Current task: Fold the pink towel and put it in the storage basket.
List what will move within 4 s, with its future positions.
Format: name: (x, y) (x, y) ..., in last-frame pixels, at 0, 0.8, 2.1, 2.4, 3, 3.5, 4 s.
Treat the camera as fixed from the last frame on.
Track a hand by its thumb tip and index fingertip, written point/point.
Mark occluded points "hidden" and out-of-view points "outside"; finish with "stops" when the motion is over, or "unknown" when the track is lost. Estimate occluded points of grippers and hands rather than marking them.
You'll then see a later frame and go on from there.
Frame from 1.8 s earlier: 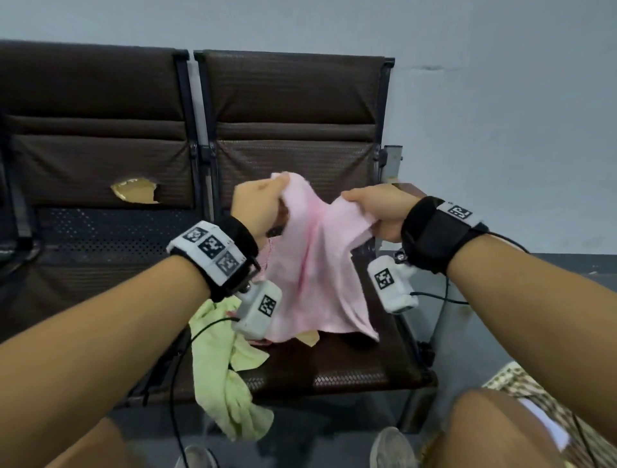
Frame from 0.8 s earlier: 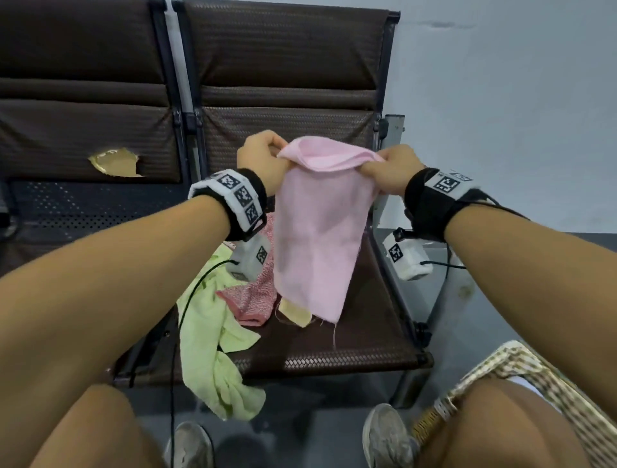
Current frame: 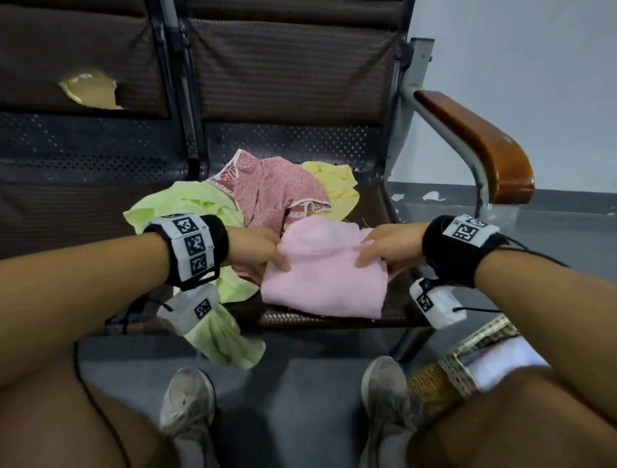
pink towel: (326, 270) (323, 247) (352, 241) (345, 249) (542, 318) (564, 435) (579, 440)
left hand: (286, 268)/(291, 267) (294, 282)/(298, 247) (340, 214)/(327, 205) (354, 189)/(344, 191) (524, 343)/(514, 319) (551, 442)/(529, 415) (544, 382)/(539, 388)
right hand: (359, 265)/(354, 268) (334, 279)/(338, 251) (336, 227)/(348, 189) (348, 216)/(345, 214) (567, 289)/(559, 282) (592, 427)/(588, 427) (557, 367)/(549, 362)

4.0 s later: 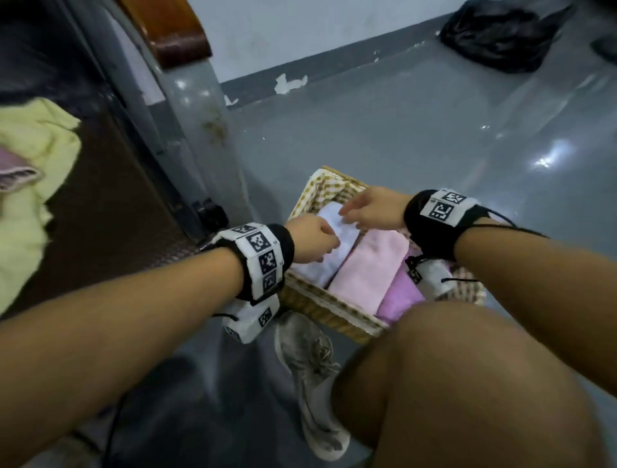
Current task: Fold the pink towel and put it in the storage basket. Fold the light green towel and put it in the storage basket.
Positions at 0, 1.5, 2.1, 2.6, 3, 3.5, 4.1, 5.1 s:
left hand: (336, 239)/(336, 245) outside outside outside outside outside outside outside
right hand: (342, 219)/(340, 216) outside outside outside outside outside outside outside

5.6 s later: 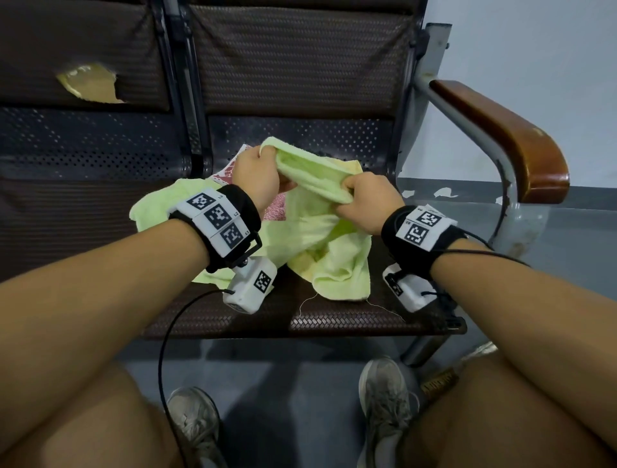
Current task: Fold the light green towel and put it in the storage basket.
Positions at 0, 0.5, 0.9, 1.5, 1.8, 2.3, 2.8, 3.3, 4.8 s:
light green towel: (318, 220) (316, 215) (316, 222) (310, 215) (306, 213) (304, 221) (304, 205) (301, 208) (306, 203)
left hand: (269, 152)/(288, 159) (259, 147)/(261, 158) (286, 149)/(295, 151) (234, 138)/(247, 143) (229, 133)/(230, 146) (224, 171)/(214, 156) (227, 146)/(217, 151) (207, 161)/(213, 155) (204, 132)/(219, 151)
right hand: (337, 208)/(346, 210) (368, 202)/(356, 211) (299, 215)/(332, 229) (365, 202)/(363, 207) (335, 197)/(340, 198) (353, 188)/(356, 211) (378, 179)/(384, 198) (356, 186)/(360, 201) (418, 165)/(395, 150)

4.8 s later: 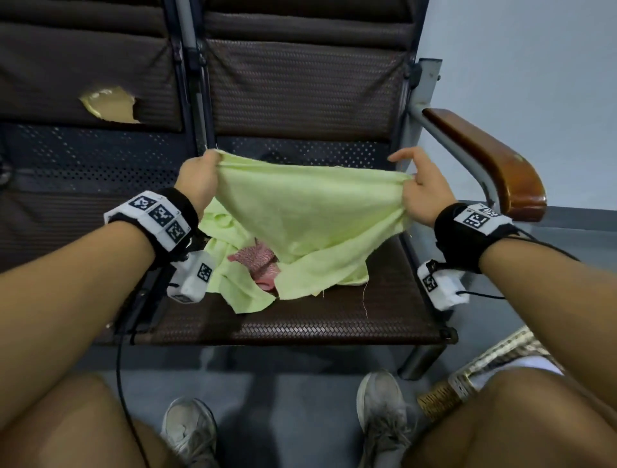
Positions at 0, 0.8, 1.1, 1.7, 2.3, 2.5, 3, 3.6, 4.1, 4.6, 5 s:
light green towel: (308, 217) (327, 186) (320, 228) (339, 224) (318, 215) (317, 273) (316, 253) (312, 255) (318, 269) (324, 263) (355, 262)
left hand: (218, 152)/(230, 169) (253, 69)/(252, 100) (352, 109)/(351, 148) (305, 101)/(306, 110) (273, 214)/(277, 216) (272, 273)/(281, 277) (280, 218)/(280, 212) (278, 280)/(287, 264) (286, 236)/(277, 238) (307, 241)/(293, 242) (357, 216)/(352, 200)
right hand: (411, 185)/(390, 170) (392, 103)/(382, 125) (341, 107)/(331, 123) (366, 136)/(370, 136) (350, 213)/(358, 225) (348, 273)/(347, 281) (345, 228)/(345, 219) (338, 276)/(334, 264) (347, 256)/(348, 261) (350, 266)/(355, 270) (364, 215)/(364, 212)

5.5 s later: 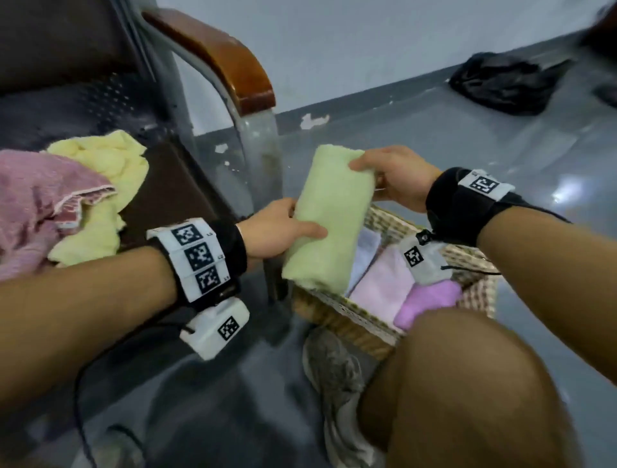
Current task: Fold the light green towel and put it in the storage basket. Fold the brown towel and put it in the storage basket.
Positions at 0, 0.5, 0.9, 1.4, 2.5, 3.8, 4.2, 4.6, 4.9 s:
light green towel: (331, 220) (398, 280) (426, 300) (431, 301) hidden hidden hidden hidden hidden
reddish-brown speckled towel: (43, 203) hidden hidden hidden (37, 208) (87, 247) (79, 228) (80, 244) (64, 246)
left hand: (327, 232)/(324, 220) (393, 280)/(382, 277) (419, 302)/(415, 295) (400, 265)/(396, 266) (40, 288)/(11, 263) (39, 224)/(21, 217) outside outside outside
right hand: (350, 166)/(345, 171) (410, 251)/(408, 248) (439, 272)/(442, 280) (409, 250)/(409, 254) (77, 243)/(80, 226) (31, 176)/(20, 177) (44, 172)/(85, 181) outside (48, 225)/(28, 257)

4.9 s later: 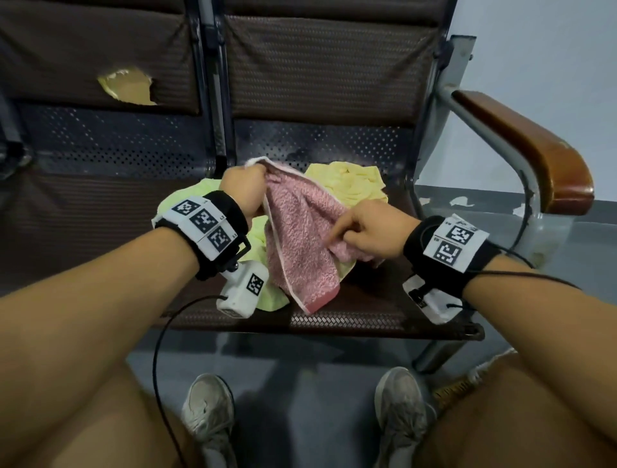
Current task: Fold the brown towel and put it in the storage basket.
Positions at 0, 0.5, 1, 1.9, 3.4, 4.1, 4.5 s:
reddish-brown speckled towel: (307, 234) (323, 221) (328, 229) (313, 225) (338, 175) (358, 173) (349, 197)
left hand: (266, 172)/(274, 175) (319, 169)/(325, 171) (257, 178)/(266, 193) (222, 176)/(240, 165) (255, 94)/(246, 84) (283, 54)/(285, 76) (349, 93)/(367, 101)
right hand: (348, 233)/(327, 247) (321, 219)/(338, 228) (366, 204)/(357, 203) (377, 221)/(371, 219) (429, 97)/(444, 129) (416, 84)/(421, 102) (385, 103)/(381, 107)

